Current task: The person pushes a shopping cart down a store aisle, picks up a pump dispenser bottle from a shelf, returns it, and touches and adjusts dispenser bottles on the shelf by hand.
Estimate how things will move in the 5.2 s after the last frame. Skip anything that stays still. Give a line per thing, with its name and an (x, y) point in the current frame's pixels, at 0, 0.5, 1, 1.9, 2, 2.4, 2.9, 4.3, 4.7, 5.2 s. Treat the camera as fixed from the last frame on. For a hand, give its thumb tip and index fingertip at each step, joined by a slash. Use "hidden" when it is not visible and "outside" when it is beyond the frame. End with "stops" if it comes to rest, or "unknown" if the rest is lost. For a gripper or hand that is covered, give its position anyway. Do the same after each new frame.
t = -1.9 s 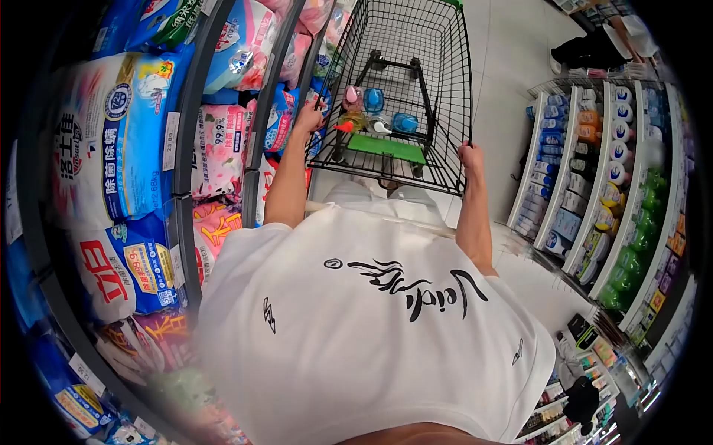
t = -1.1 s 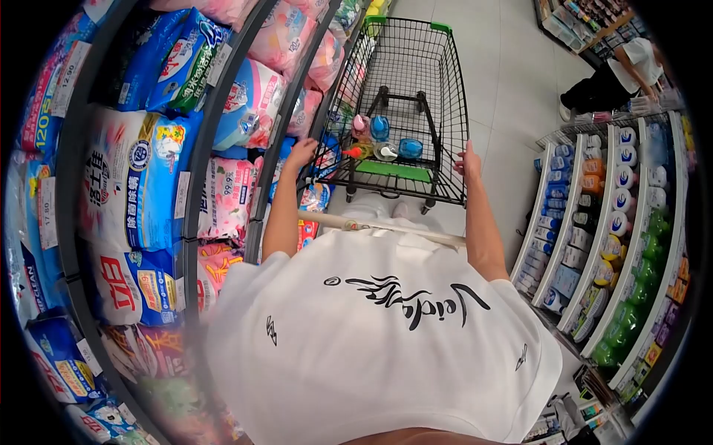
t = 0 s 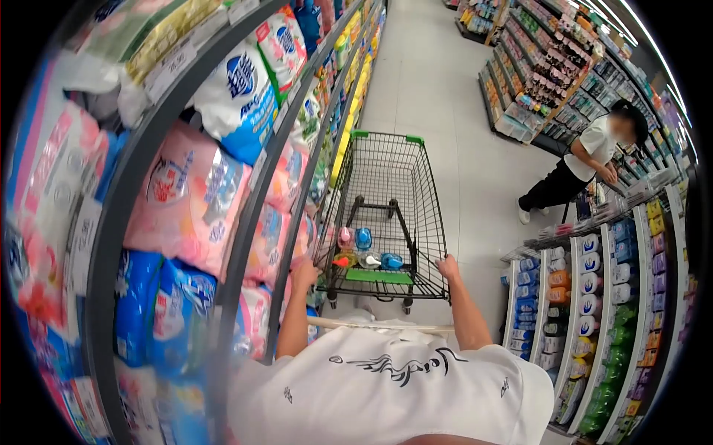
black wire shopping cart with green trim: (382, 222) (388, 188) (398, 140) (410, 87) (409, 83) (411, 67) (410, 58) (411, 35) (412, 27) (410, 21)
left hand: (318, 269)/(310, 268) (329, 229)/(318, 227) (343, 174)/(335, 173) (362, 102)/(359, 104) (363, 97)/(360, 99) (367, 76)/(365, 78) (375, 64)/(369, 67) (385, 38)/(381, 41) (387, 30)/(382, 33) (389, 23)/(383, 25)
right hand: (436, 259)/(444, 256) (447, 249)/(449, 250) (446, 189)/(454, 191) (455, 126)/(456, 127) (454, 120)/(455, 122) (451, 100)/(452, 102) (450, 90)/(451, 91) (441, 52)/(446, 55) (439, 41)/(443, 44) (438, 32)/(441, 35)

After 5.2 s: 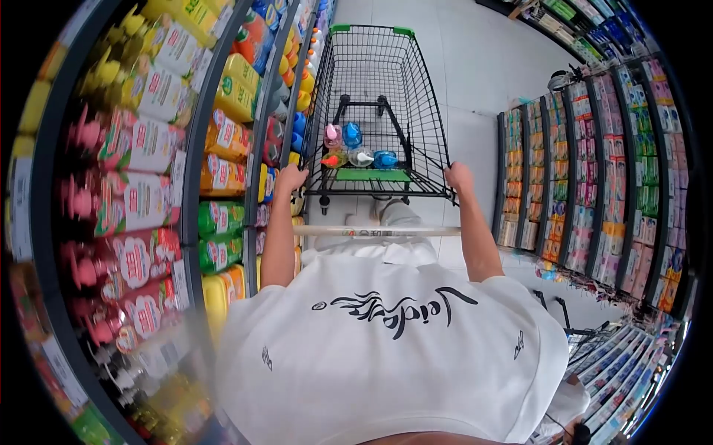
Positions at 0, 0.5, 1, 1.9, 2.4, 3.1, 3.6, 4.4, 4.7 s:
black wire shopping cart with green trim: (373, 125) (384, 67) (397, 19) outside outside outside outside stops
left hand: (308, 171)/(296, 172) (325, 117)/(310, 116) (332, 64)/(331, 70) outside outside outside outside outside outside
right hand: (446, 168)/(452, 172) (450, 111)/(456, 115) (451, 59)/(457, 56) outside outside outside outside outside outside

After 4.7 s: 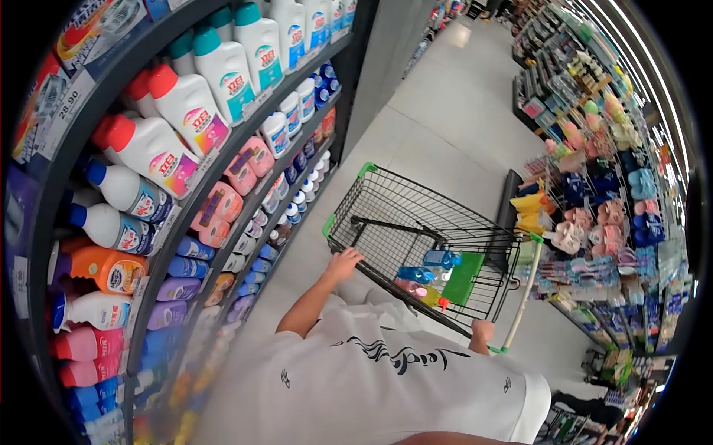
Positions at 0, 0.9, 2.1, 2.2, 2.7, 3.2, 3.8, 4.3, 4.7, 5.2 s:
black wire shopping cart with green trim: (429, 250) (438, 208) (386, 248) (378, 259) (335, 322) (302, 374) (277, 426) (244, 433) outside outside
left hand: (350, 270)/(362, 257) (384, 267)/(386, 254) (354, 327)/(338, 318) (347, 336)/(329, 329) (346, 369)/(324, 371) (347, 380)/(327, 384) (316, 413)/(302, 414) (301, 440)/(296, 437) outside outside
right hand: (478, 323)/(487, 326) (513, 234)/(518, 236) (471, 225)/(477, 216) (465, 232)/(472, 224) (434, 288)/(438, 269) (386, 352)/(387, 335) (379, 413)/(359, 417) (315, 420)/(301, 419) (212, 401)/(201, 396) (211, 409)/(202, 396)

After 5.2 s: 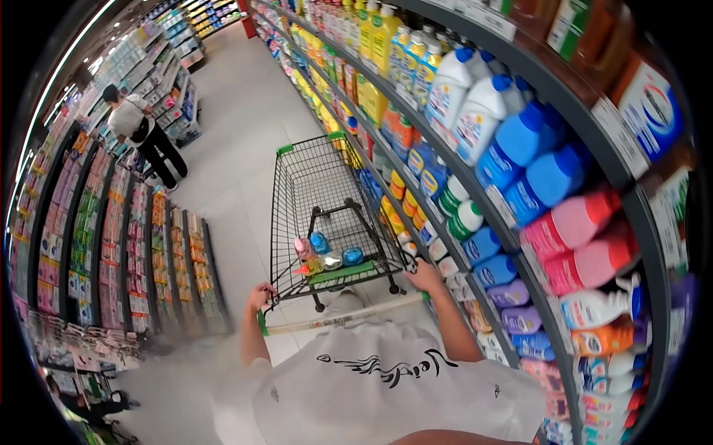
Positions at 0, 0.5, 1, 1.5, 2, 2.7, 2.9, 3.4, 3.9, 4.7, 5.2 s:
black wire shopping cart with green trim: (332, 222) (303, 181) (285, 149) (273, 125) (265, 103) (260, 85) (257, 82) (255, 76) (255, 65) (257, 49) (256, 51)
yellow bottle with red pump: (310, 266) (310, 266) (310, 266) (310, 266) (310, 266) (257, 136) (254, 128) (252, 120) (251, 107) (249, 84) (248, 50)
left hand: (267, 295)/(273, 291) (258, 259)/(263, 258) (248, 212)/(251, 215) (245, 174)/(249, 178) (236, 149)/(239, 151) (252, 136)/(251, 134) (249, 126)/(248, 126) (247, 115)/(247, 118) (248, 102)/(246, 103) (245, 76)/(241, 77) (240, 41)/(236, 43)
right hand: (403, 275)/(417, 269) (371, 225)/(383, 211) (349, 174)/(359, 162) (330, 132)/(328, 116) (310, 104)/(310, 98) (298, 90)/(299, 88) (292, 85)/(294, 84) (286, 78)/(289, 78) (285, 70)/(286, 69) (284, 56)/(284, 56) (281, 57)/(281, 57)

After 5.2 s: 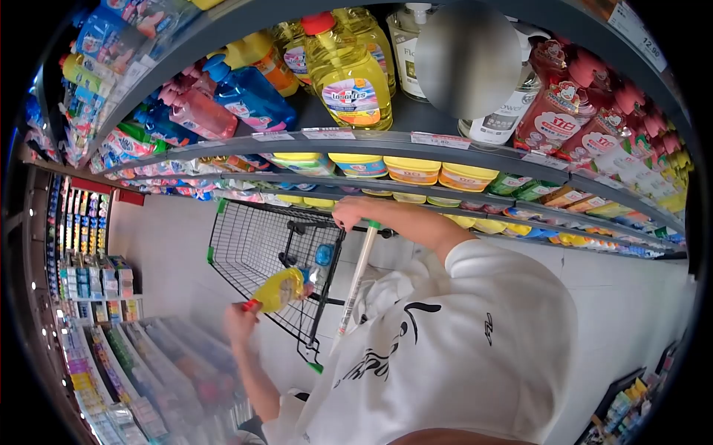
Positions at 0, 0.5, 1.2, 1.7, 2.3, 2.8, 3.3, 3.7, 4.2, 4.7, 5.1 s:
black wire shopping cart with green trim: (284, 267) (293, 268) (276, 264) (266, 260) (254, 252) (249, 244) (247, 240) (248, 244) (239, 242) stops
clear pump bottle with white label: (315, 275) (315, 275) (315, 275) (315, 275) (315, 275) (305, 270) (294, 264) (242, 251) (262, 214) (337, 208) (357, 189)
yellow bottle with red pump: (280, 289) (269, 283) (291, 293) (295, 290) (290, 282) stops
left hand: (258, 305)/(255, 314) (241, 290)/(238, 299) (284, 302)/(277, 303) (297, 302)/(294, 304) (292, 291)/(290, 290) (301, 267)/(300, 265) (284, 262)/(277, 263) (227, 256)/(214, 252) (206, 217)/(198, 201) (270, 169)/(278, 159) (328, 215)/(320, 185)
right hand: (350, 230)/(343, 227) (352, 233)/(338, 224) (348, 229)/(339, 221) (345, 231)/(334, 222) (328, 231)/(318, 223) (323, 230)/(314, 221) (323, 230)/(313, 221) (313, 231)/(302, 210) (267, 256)/(244, 200) (321, 222)/(317, 194) (343, 182)/(340, 173)

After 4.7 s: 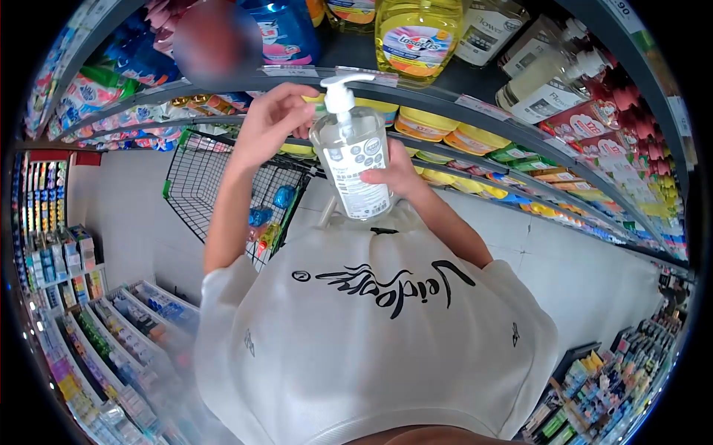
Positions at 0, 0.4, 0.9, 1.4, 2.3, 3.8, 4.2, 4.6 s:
clear pump bottle with white label: (353, 158) (378, 141) (361, 147) (350, 160) (350, 178) (366, 161) (350, 158) (361, 158)
left hand: (312, 107)/(317, 97) (369, 168)/(356, 133) (334, 152)/(345, 137) (304, 152)/(349, 143) (324, 167)/(373, 196) (357, 177)/(356, 163) (376, 186)/(359, 150) (384, 187)/(371, 153)
right hand: (361, 176)/(349, 142) (391, 133)/(380, 122) (387, 130)/(367, 124) (354, 176)/(359, 137) (379, 154)/(326, 132) (362, 140)/(362, 130) (364, 152)/(388, 125) (379, 154)/(401, 129)

